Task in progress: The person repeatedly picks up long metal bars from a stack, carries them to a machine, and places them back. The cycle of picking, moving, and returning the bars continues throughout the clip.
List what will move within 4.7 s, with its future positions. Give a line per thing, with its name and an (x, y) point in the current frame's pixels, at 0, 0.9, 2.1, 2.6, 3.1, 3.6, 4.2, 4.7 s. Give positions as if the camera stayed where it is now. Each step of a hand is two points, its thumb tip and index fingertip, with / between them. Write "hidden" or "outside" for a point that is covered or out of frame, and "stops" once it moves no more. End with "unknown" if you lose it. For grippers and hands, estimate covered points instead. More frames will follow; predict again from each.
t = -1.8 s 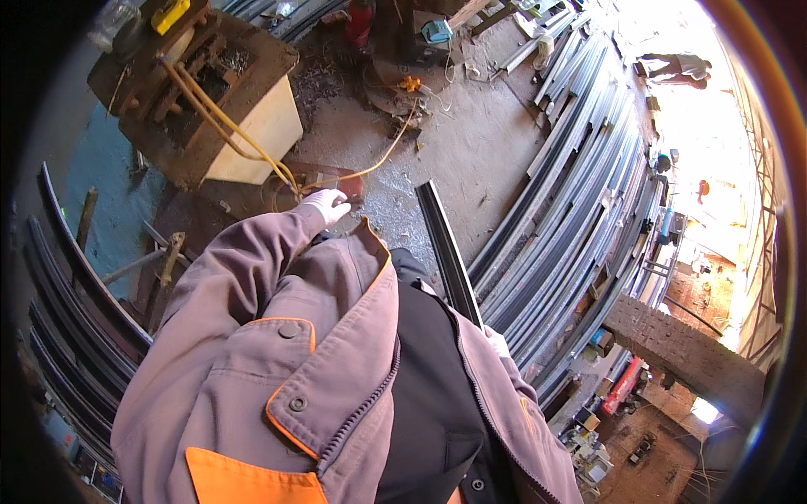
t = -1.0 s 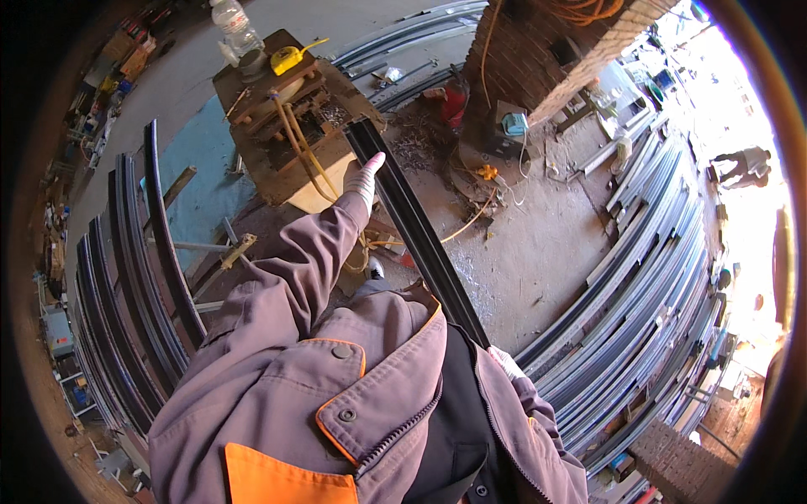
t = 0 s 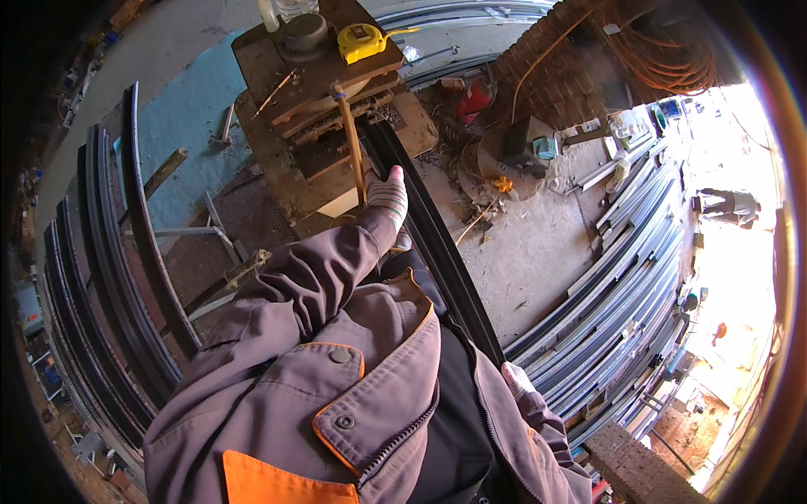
long black metal bar: (454, 283) (452, 269) (430, 276) (531, 320) (613, 405) (540, 381) (501, 331) (477, 294)
left hand: (396, 162)/(370, 170) (376, 177)/(388, 165) (380, 174)/(363, 178) (554, 264)/(543, 237) (502, 345)/(498, 336) (517, 315)/(515, 319) (491, 314)/(492, 320) (444, 209)/(439, 215)
right hand: (503, 367)/(506, 378) (508, 366)/(501, 374) (453, 310)/(452, 306) (507, 357)/(521, 350) (590, 391)/(599, 392) (546, 412)/(549, 397) (526, 395)/(544, 385) (502, 373)/(500, 377)

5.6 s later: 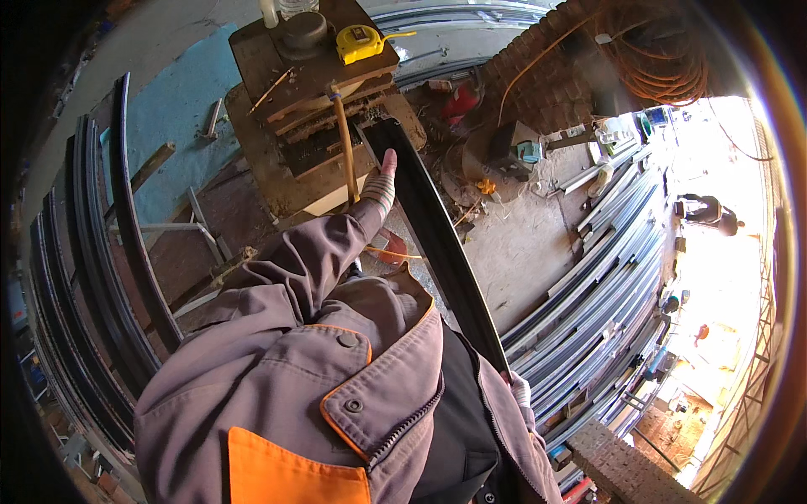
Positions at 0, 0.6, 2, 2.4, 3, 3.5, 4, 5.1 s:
long black metal bar: (451, 275) (448, 260) (432, 257) (459, 294) (501, 370) (405, 371) outside (92, 360)
left hand: (390, 149)/(384, 166) (391, 152)/(379, 171) (385, 153)/(364, 160) (413, 186)/(398, 183) (440, 289)/(429, 259) (354, 381)/(329, 363) (318, 438)/(275, 444) (227, 382)/(193, 386)
right hand: (503, 376)/(500, 381) (507, 380)/(503, 382) (447, 282)/(441, 283) (458, 315)/(460, 314) (499, 313)/(497, 316) (417, 254)/(405, 258) (203, 352)/(215, 343) (149, 260)/(169, 268)

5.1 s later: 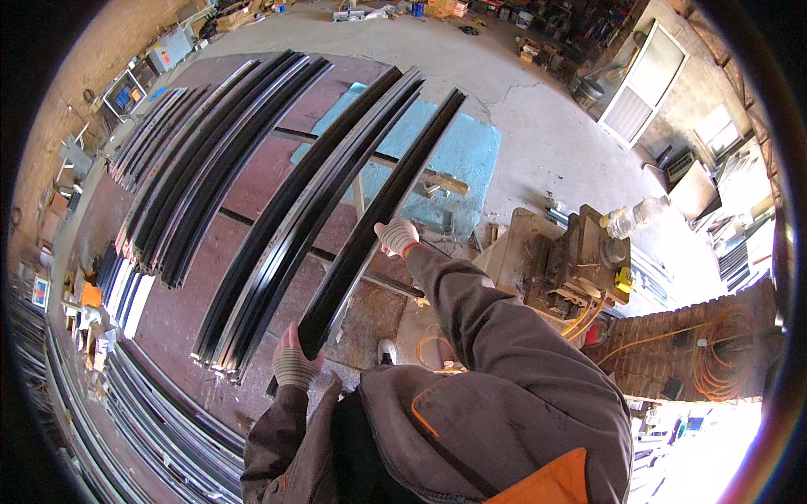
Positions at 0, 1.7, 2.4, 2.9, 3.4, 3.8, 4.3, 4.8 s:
long black metal bar: (375, 224) (357, 303) stops
long black metal bar: (300, 214) (299, 215) (304, 220) (323, 245) (412, 340) (486, 443) outside outside
left hand: (319, 353)/(292, 322) (279, 276)/(250, 246) (261, 323)/(234, 290) (230, 393)/(199, 354) (215, 434)/(201, 408) (276, 478)/(355, 467) outside unknown
right hand: (378, 223)/(385, 247) (433, 319)/(434, 316) (341, 213)/(340, 215) (343, 234)/(340, 230) (465, 441)/(451, 409) outside outside outside

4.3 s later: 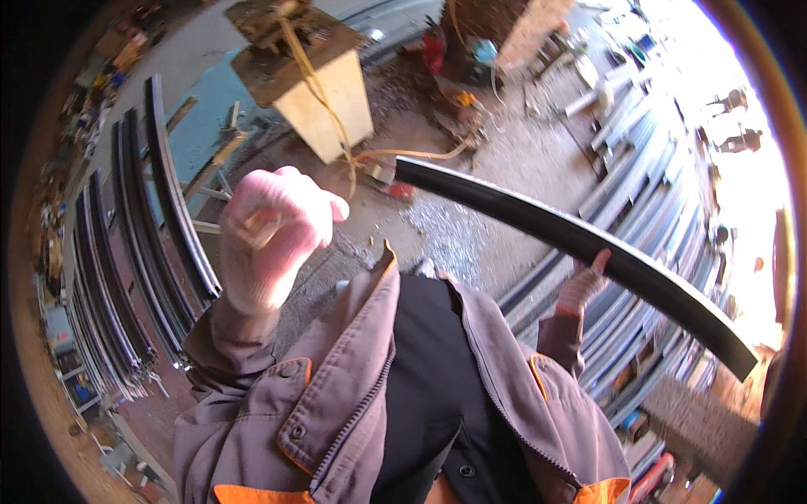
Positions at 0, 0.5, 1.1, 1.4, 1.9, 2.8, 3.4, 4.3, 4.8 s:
long black metal bar: (586, 242) (607, 262) (593, 256) (592, 249) (592, 246) (589, 235) (511, 167) (406, 115) (412, 126)
left hand: (313, 222)/(309, 217) (482, 500)/(528, 495) (470, 503)/outside (474, 499)/outside (478, 499)/outside (429, 230)/(436, 215) (418, 177)/(418, 162) (337, 39)/(340, 55) (341, 53)/(342, 75)
right hand: (607, 253)/(607, 247) (596, 253)/(611, 260) (582, 249)/(596, 251) (581, 242)/(593, 243) (580, 240)/(592, 242) (564, 242)/(573, 236) (517, 246)/(517, 260) (467, 191)/(473, 209) (474, 193)/(480, 210)

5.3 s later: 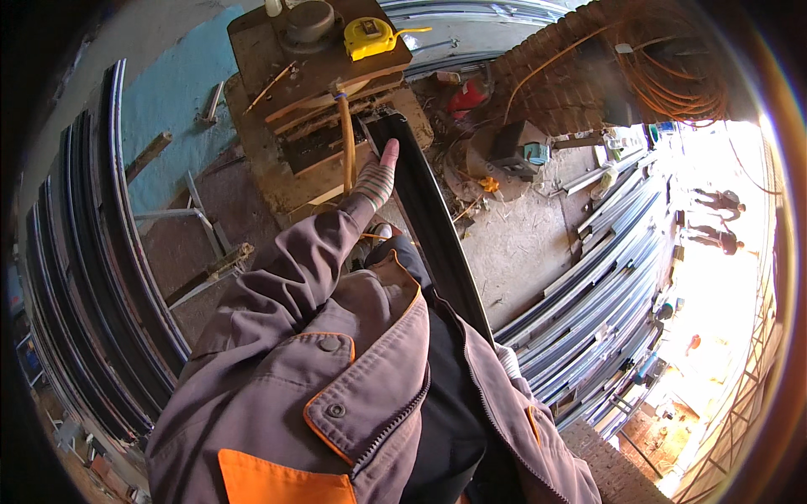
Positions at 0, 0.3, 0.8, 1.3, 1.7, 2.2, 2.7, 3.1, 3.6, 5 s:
long black metal bar: (448, 267) (446, 259) (447, 263) (437, 267) (402, 248) (488, 295) (593, 375) (549, 384) (509, 363) (433, 282)
left hand: (396, 141)/(381, 152) (395, 144)/(380, 156) (392, 141)/(382, 157) (389, 140)/(370, 145) (358, 127)/(355, 148) (493, 211)/(475, 197) (463, 314)/(454, 312) (507, 333)/(496, 321) (493, 325)/(494, 325) (399, 185)/(389, 176)
right hand: (485, 346)/(482, 356) (486, 352)/(484, 353) (485, 348)/(481, 355) (462, 324)/(462, 329) (422, 291)/(421, 293) (482, 325)/(480, 328) (577, 380)/(575, 366) (555, 403)/(556, 378) (521, 392)/(495, 384) (474, 367)/(465, 369)

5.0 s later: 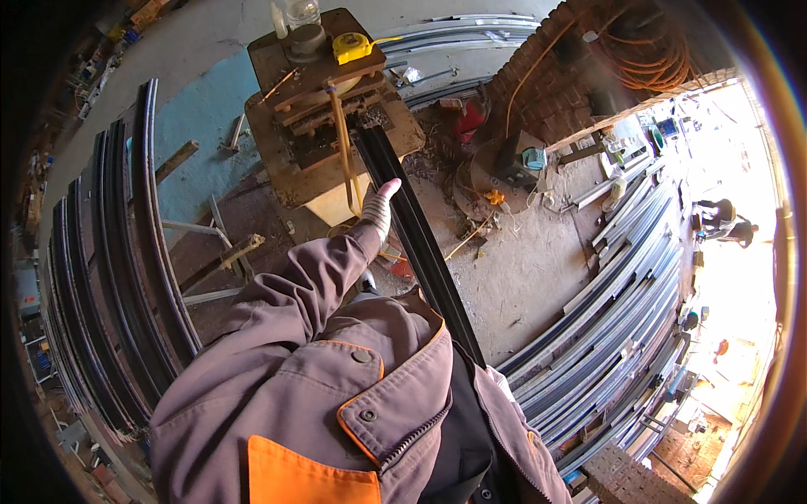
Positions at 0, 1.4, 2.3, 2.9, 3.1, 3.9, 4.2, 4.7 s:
long black metal bar: (435, 277) (428, 262) (423, 271) (433, 275) (437, 274) (463, 388) (146, 357) (124, 261)
left hand: (395, 180)/(389, 179) (372, 171)/(379, 172) (376, 156)/(353, 166) (411, 208)/(381, 210) (438, 276)/(416, 246) (415, 408)/(392, 401) (205, 412)/(196, 422) (155, 308)/(149, 316)
right hand: (486, 370)/(477, 375) (493, 377)/(486, 378) (460, 330)/(457, 332) (474, 346)/(473, 351) (495, 359)/(494, 364) (540, 370)/(552, 318) (442, 314)/(440, 298) (436, 304)/(439, 307)

